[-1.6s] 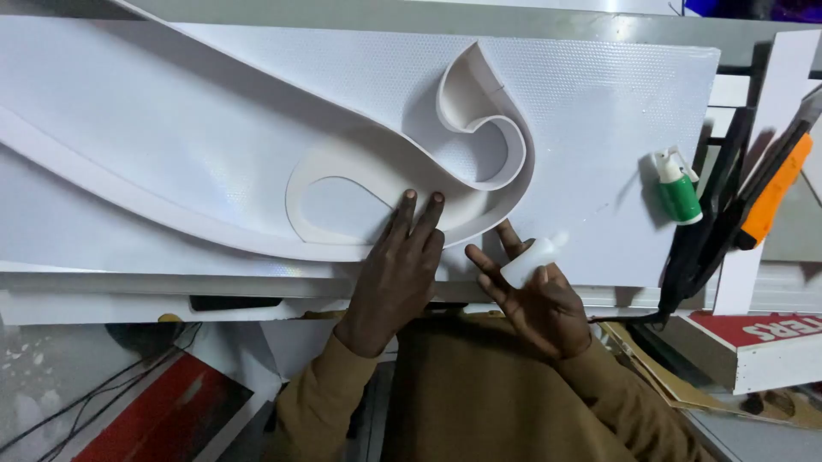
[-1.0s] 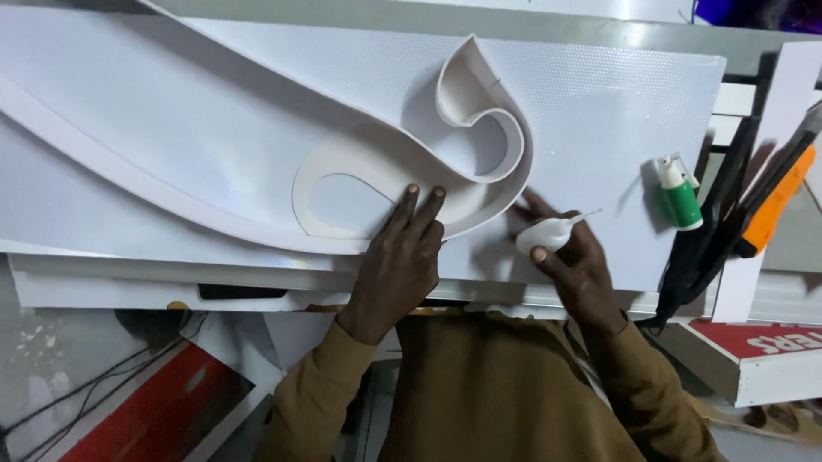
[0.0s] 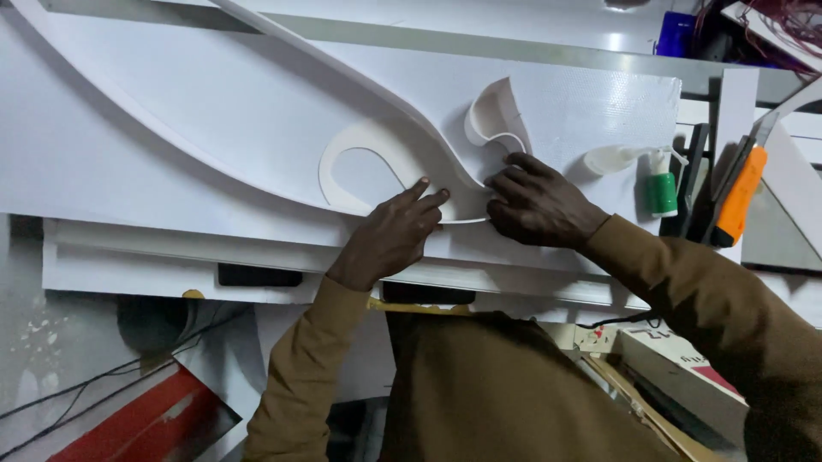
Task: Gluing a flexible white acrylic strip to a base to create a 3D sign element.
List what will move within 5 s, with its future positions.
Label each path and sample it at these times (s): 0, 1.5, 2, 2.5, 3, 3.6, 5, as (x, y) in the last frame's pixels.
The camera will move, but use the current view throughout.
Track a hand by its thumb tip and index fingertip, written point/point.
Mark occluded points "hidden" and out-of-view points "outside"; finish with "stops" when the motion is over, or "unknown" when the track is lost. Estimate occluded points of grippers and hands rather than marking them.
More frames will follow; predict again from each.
translucent white glue bottle: (609, 159) (609, 159) (603, 157) (527, 200) (508, 201) (522, 189) (563, 147)
left hand: (435, 224)/(432, 226) (437, 224)/(433, 226) (412, 225)/(434, 217) (416, 234)/(436, 222) (421, 228)/(437, 221) (428, 229)/(440, 220) (422, 224)/(434, 225)
right hand: (485, 215)/(497, 209) (587, 200)/(657, 177) (603, 172)/(612, 145) (507, 209)/(519, 189) (486, 210)/(498, 189) (499, 195)/(513, 174) (617, 169)/(649, 142)

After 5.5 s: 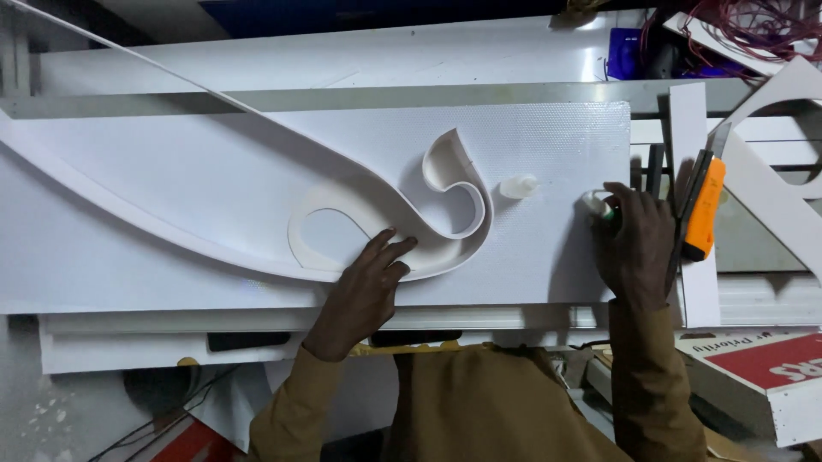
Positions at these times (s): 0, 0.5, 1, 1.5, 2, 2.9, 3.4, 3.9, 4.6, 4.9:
curved white acrylic letter with flexible side strips: (408, 218) (404, 217) (407, 217) (404, 210) (414, 194) (432, 170) (439, 174) (433, 176) (436, 178) (422, 185)
small green-labelled spray bottle: (604, 208) (511, 269) (474, 274) (566, 220) (551, 211) (563, 251) stops
left hand: (391, 275)/(404, 275) (389, 273)/(397, 277) (390, 274)/(400, 276) (380, 273)/(406, 271) (417, 260)/(429, 253) (444, 233)/(458, 226) (461, 229)/(463, 224) (414, 246)/(421, 239) (415, 234)/(418, 193) (407, 257)/(413, 229)
right hand: (595, 215)/(604, 183) (538, 231)/(496, 254) (480, 251)/(462, 281) (584, 209)/(576, 187) (552, 216)/(566, 194) (600, 179)/(652, 155) (501, 203)/(492, 205) (500, 202)/(494, 208) (498, 206)/(494, 210) (487, 190)/(485, 197)

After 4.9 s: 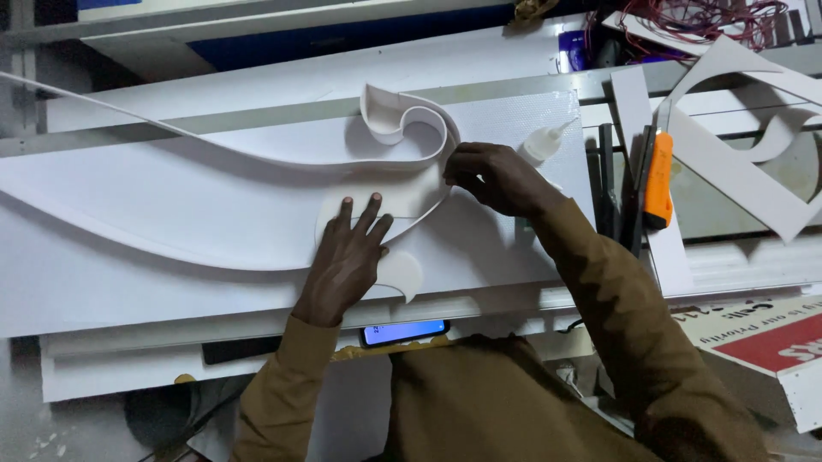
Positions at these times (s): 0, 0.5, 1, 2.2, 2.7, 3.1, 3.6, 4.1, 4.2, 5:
left hand: (386, 248)/(389, 221) (354, 231)/(381, 215) (380, 226)/(388, 226) (390, 222)/(390, 225) (387, 221)/(389, 226) (373, 226)/(386, 223) (369, 208)/(377, 214) (394, 226)/(393, 213) (397, 225)/(394, 217) (395, 208)/(373, 183)
right hand: (451, 175)/(450, 181) (451, 205)/(448, 201) (442, 239)/(440, 237) (440, 181)/(433, 182) (435, 191)/(435, 203) (441, 191)/(438, 200) (448, 186)/(435, 197) (442, 189)/(435, 199) (446, 189)/(436, 198) (298, 196)/(271, 160)

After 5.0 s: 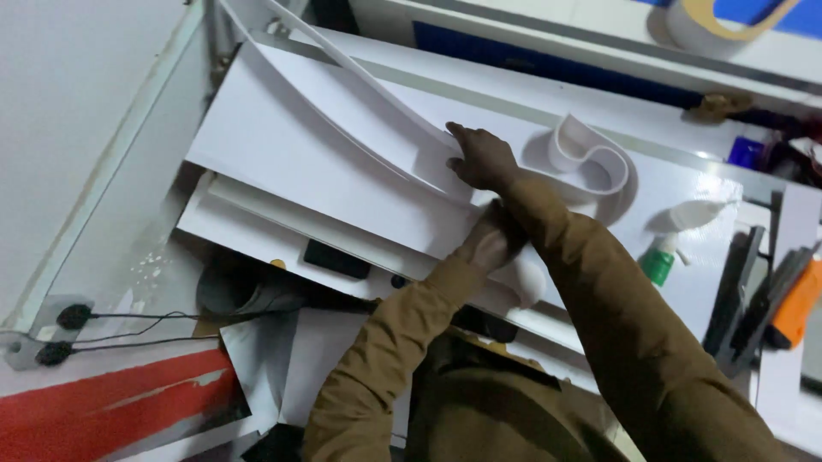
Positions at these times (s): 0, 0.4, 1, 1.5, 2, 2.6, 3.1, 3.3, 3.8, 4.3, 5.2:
curved white acrylic letter with flexible side strips: (552, 186) (556, 190) (567, 187) (525, 175) (560, 193) (565, 194) (567, 194) (568, 192) (576, 195) (579, 194) (582, 202)
left hand: (537, 205)/(525, 179) (529, 198)/(529, 183) (521, 205)/(536, 201) (523, 187)/(528, 188) (517, 234)/(541, 228) (527, 225)/(545, 227) (535, 219)/(542, 226) (536, 219)/(542, 227) (533, 222)/(548, 224) (535, 219)/(551, 222) (558, 255)/(588, 237)
right hand: (455, 163)/(450, 127) (441, 179)/(422, 170) (477, 175)/(445, 195) (515, 173)/(505, 153) (579, 281)/(577, 261) (542, 297)/(546, 270) (541, 297)/(545, 274) (542, 297)/(545, 272) (541, 296)/(545, 274) (540, 295)/(543, 272) (546, 292)/(546, 276)

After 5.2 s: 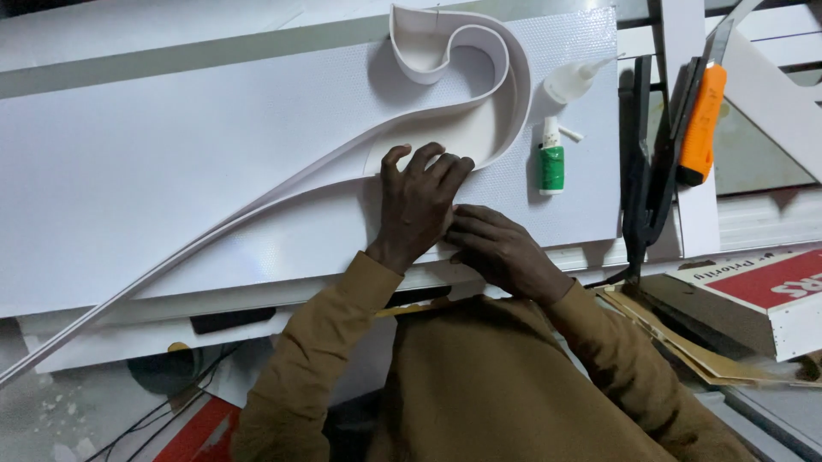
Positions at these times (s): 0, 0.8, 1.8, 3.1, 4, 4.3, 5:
translucent white glue bottle: (568, 82) (568, 82) (568, 82) (568, 82) (579, 71) (627, 110) (538, 123)
left hand: (450, 193)/(467, 166) (465, 170)/(471, 164) (445, 183)/(469, 174) (453, 174)/(468, 167) (450, 163)/(464, 163) (454, 162)/(465, 161) (473, 162)/(470, 158)
right hand: (451, 253)/(443, 237) (455, 251)/(440, 244) (458, 252)/(444, 241) (491, 220)/(478, 199) (562, 74)/(576, 39) (595, 104)/(641, 46) (507, 104)/(511, 82)

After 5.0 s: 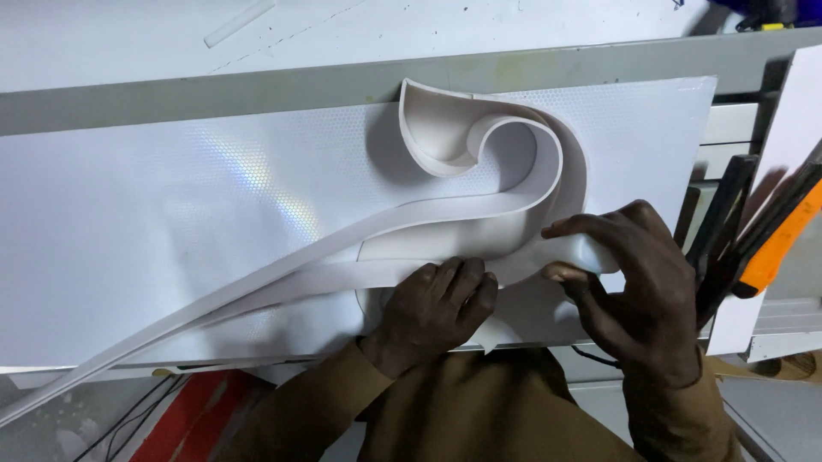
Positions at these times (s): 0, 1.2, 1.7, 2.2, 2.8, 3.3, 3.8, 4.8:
translucent white glue bottle: (581, 252) (543, 244) (562, 222) (726, 206) (636, 172) stops
small green-labelled spray bottle: (583, 272) (583, 272) (583, 272) (583, 272) (583, 272) (604, 278) (565, 277) (641, 251)
left hand: (490, 281)/(488, 278) (484, 279)/(486, 280) (475, 273)/(484, 277) (468, 272)/(483, 277) (489, 275)/(484, 277) (489, 278)/(485, 284) (486, 276)/(484, 285) (480, 276)/(479, 282)
right hand: (548, 263)/(557, 226) (525, 266)/(519, 223) (524, 238)/(536, 196) (708, 228)/(770, 193) (640, 200)/(742, 160) (624, 281)/(610, 248) (598, 286)/(552, 288) (668, 245)/(625, 252)

